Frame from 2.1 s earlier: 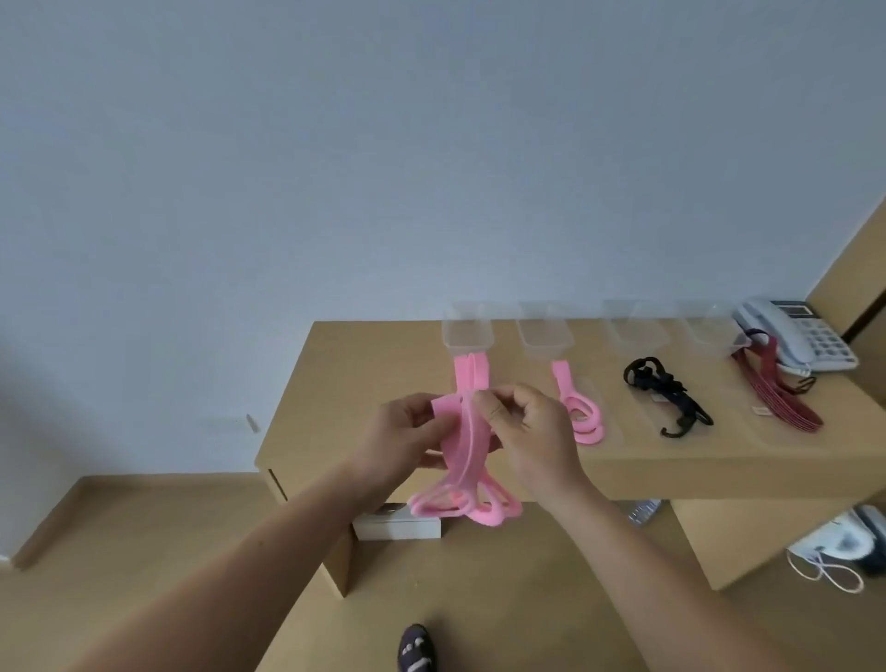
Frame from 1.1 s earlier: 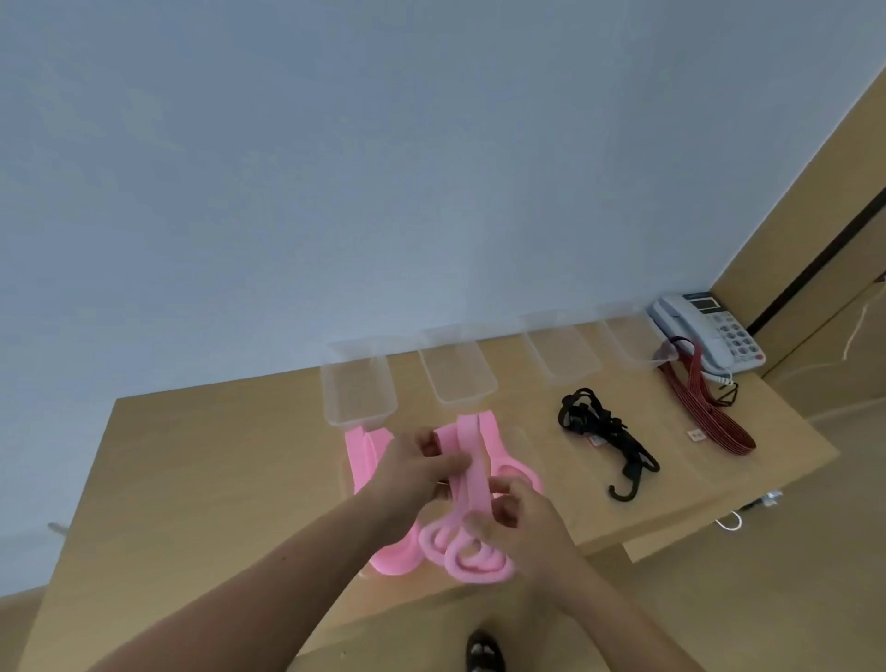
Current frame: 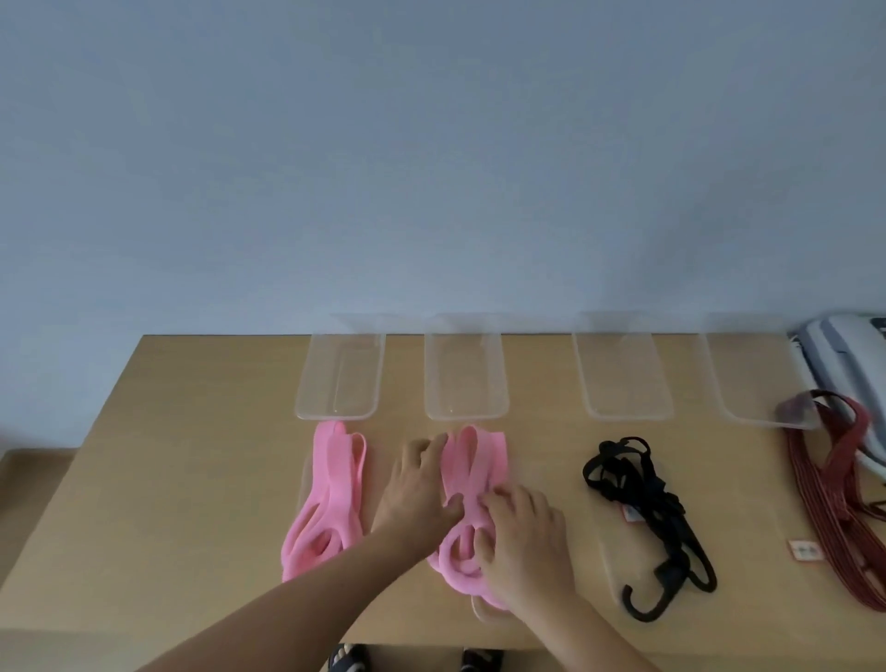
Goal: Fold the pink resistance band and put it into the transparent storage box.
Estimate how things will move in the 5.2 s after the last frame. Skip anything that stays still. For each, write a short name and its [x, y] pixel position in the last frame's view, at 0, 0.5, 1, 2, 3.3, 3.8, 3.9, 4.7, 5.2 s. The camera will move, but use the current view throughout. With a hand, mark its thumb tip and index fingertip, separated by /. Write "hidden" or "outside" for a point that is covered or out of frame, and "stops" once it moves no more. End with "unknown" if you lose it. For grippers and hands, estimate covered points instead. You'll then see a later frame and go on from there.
bunch of pink resistance bands: [472, 506] [464, 511] [454, 534] hidden hidden hidden hidden hidden hidden
left hand: [460, 492]/[442, 430] [445, 511]/[448, 466] [266, 559]/[264, 494] unknown
right hand: [484, 552]/[484, 518] [478, 536]/[481, 502] [320, 532]/[325, 494] unknown

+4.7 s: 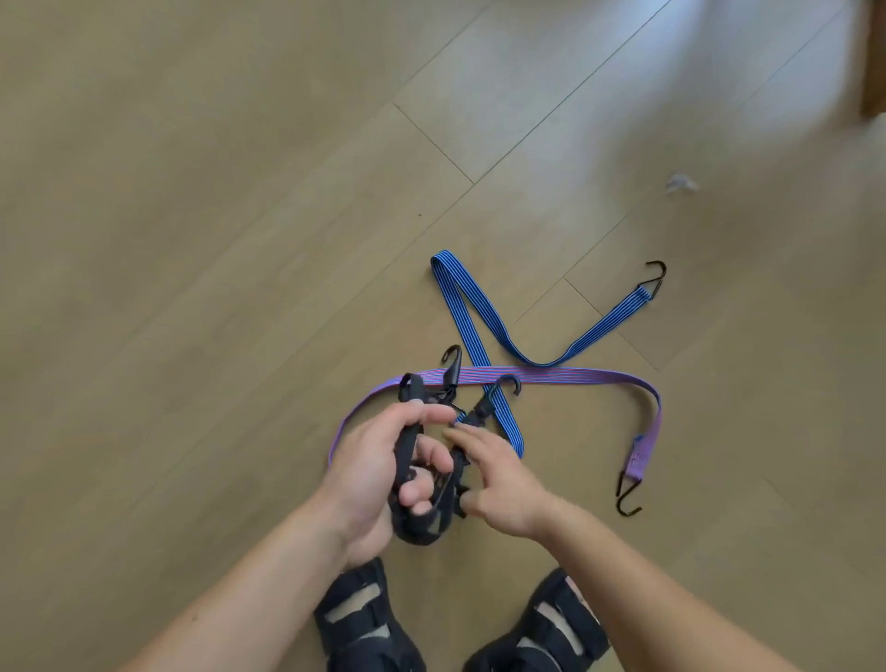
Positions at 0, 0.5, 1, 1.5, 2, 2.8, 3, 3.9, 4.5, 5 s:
bundle of black bungee cords: [429, 464] [434, 451] [404, 413] [409, 392] hidden hidden hidden hidden hidden hidden
blue striped strap with hooks: [478, 321] [478, 321] [478, 321] [578, 377] hidden hidden hidden hidden hidden hidden
purple striped strap with hooks: [505, 374] [505, 374] [505, 374] [534, 376] hidden hidden hidden hidden hidden hidden
left hand: [421, 404]/[454, 417] [451, 497]/[464, 420] [397, 405]/[390, 428] [400, 417]/[408, 414] unknown
right hand: [460, 495]/[441, 437] [455, 461]/[432, 436] [483, 399]/[515, 350] [558, 427]/[578, 436] unknown

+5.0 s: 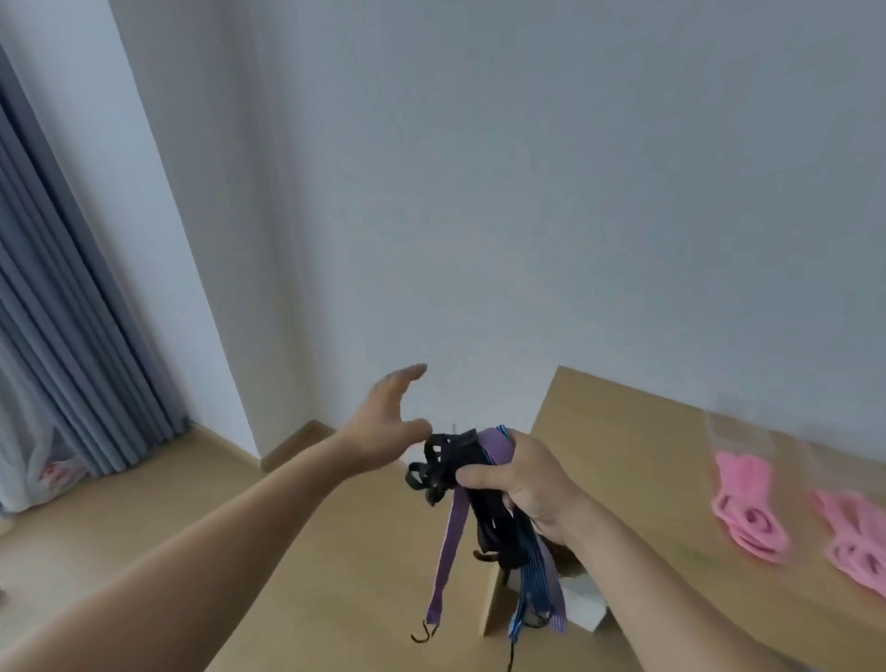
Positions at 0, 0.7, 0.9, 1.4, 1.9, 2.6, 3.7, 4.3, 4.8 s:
bundle of black bungee cords: [473, 488] [565, 492] [624, 524] [857, 612] outside outside outside outside outside
blue striped strap with hooks: [533, 575] [574, 600] [646, 617] outside outside outside outside outside outside
purple striped strap with hooks: [487, 450] [636, 498] [717, 526] outside outside outside outside outside outside
left hand: [427, 426]/[424, 369] [584, 441]/[579, 445] [637, 497]/[680, 492] outside outside outside outside outside outside
right hand: [456, 481]/[461, 459] [579, 499]/[604, 498] [654, 520]/[674, 516] outside outside outside outside outside outside

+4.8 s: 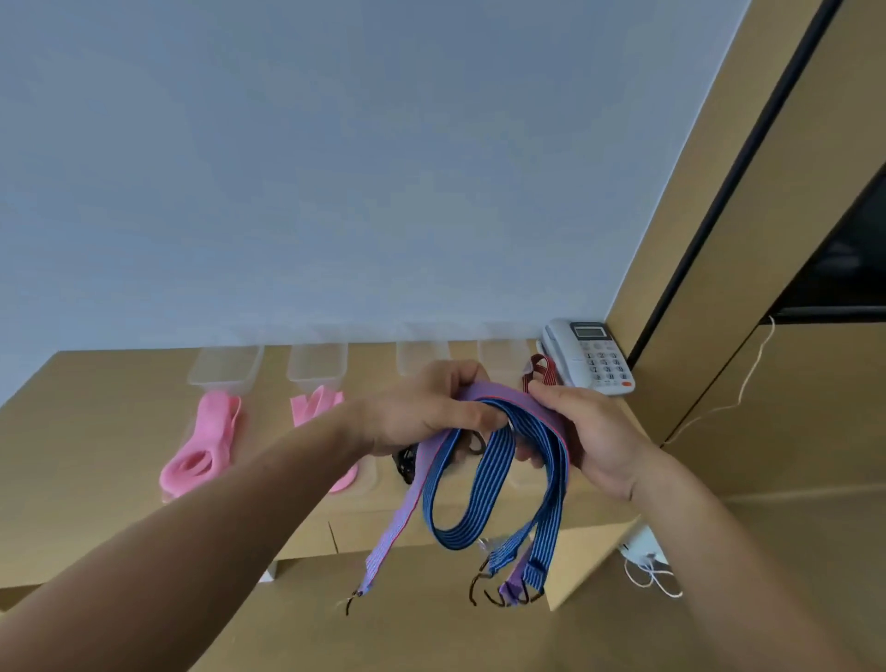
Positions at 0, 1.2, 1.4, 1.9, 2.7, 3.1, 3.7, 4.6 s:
blue striped strap with hooks: [505, 450] [715, 512] [647, 445] [648, 438] [603, 463] [603, 467] [576, 421] [634, 457]
purple striped strap with hooks: [491, 399] [719, 475] [743, 471] [783, 476] [709, 419] [644, 407] [696, 469] [687, 423]
left hand: [501, 423]/[486, 410] [675, 399]/[693, 438] [641, 405]/[667, 423] [688, 416]/[686, 415] [671, 384]/[646, 389] [644, 351]/[638, 376] [620, 365]/[624, 366] [655, 364]/[666, 384]
right hand: [527, 384]/[504, 417] [676, 407]/[667, 433] [707, 395]/[691, 426] [754, 364]/[735, 420] [707, 348]/[678, 367] [659, 354]/[661, 335] [671, 408]/[669, 429] [680, 426]/[656, 412]

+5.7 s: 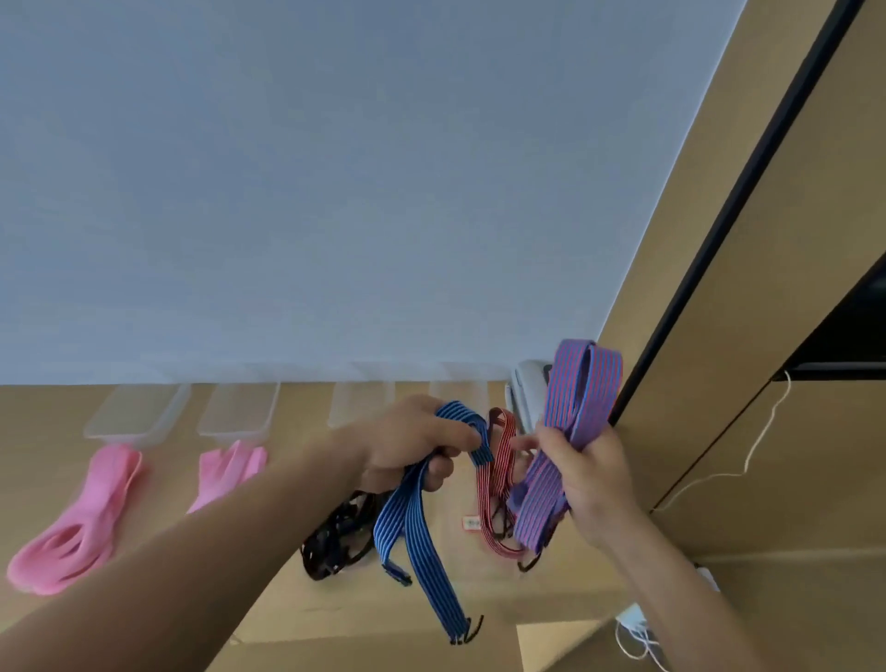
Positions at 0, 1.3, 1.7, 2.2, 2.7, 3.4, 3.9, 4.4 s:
blue striped strap with hooks: [413, 499] [479, 440] [510, 489] [494, 459] [494, 455] [492, 466] [496, 459] [496, 459]
purple striped strap with hooks: [568, 436] [521, 444] [544, 469] [518, 462] [520, 462] [523, 472] [536, 465] [536, 465]
left hand: [475, 442]/[461, 437] [487, 388]/[506, 395] [527, 431]/[553, 454] [509, 487]/[494, 458] [498, 479]/[479, 451] [481, 498]/[473, 478] [225, 511]/[229, 466] outside
right hand: [536, 433]/[538, 436] [474, 449]/[500, 430] [513, 462]/[512, 447] [489, 446]/[497, 449] [524, 469]/[536, 432] [513, 475]/[518, 442] [299, 489]/[306, 454] [32, 540]/[47, 522]

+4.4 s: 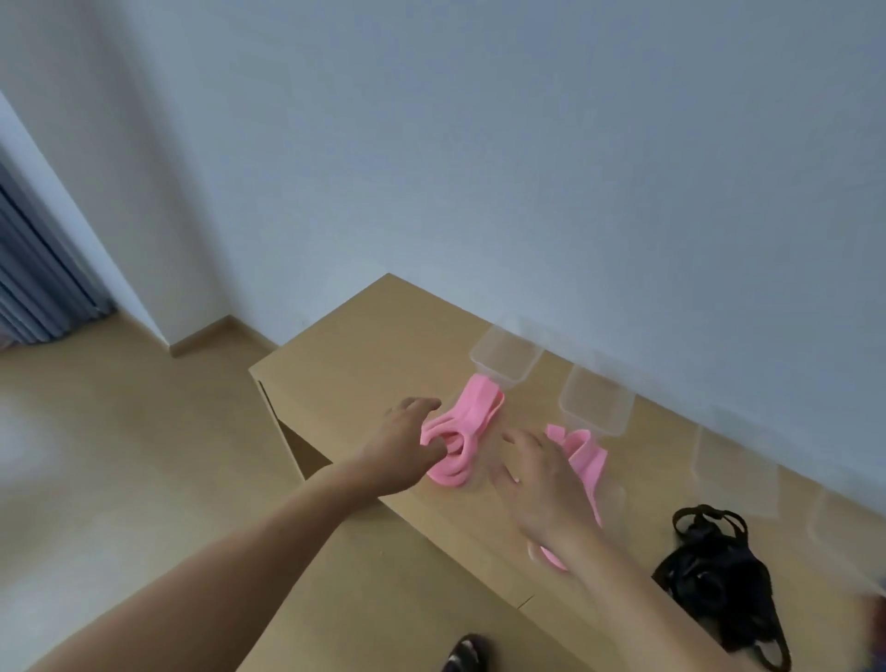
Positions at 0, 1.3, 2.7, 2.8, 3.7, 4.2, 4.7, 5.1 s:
pink resistance band: [462, 428] [460, 418] [483, 320] [482, 307] [492, 304] [492, 306] [494, 296] [492, 305]
left hand: [437, 438]/[435, 399] [452, 367]/[473, 362] [510, 234]/[507, 267] [509, 215]/[501, 270] [507, 254]/[506, 264] [509, 247]/[510, 259] [507, 257]/[519, 240] [509, 257]/[503, 271]
right hand: [495, 456]/[496, 443] [469, 419]/[479, 418] [528, 229]/[516, 230] [513, 224]/[508, 218] [521, 252]/[517, 243] [518, 263]/[514, 258] [512, 248]/[515, 252] [519, 259]/[515, 246]

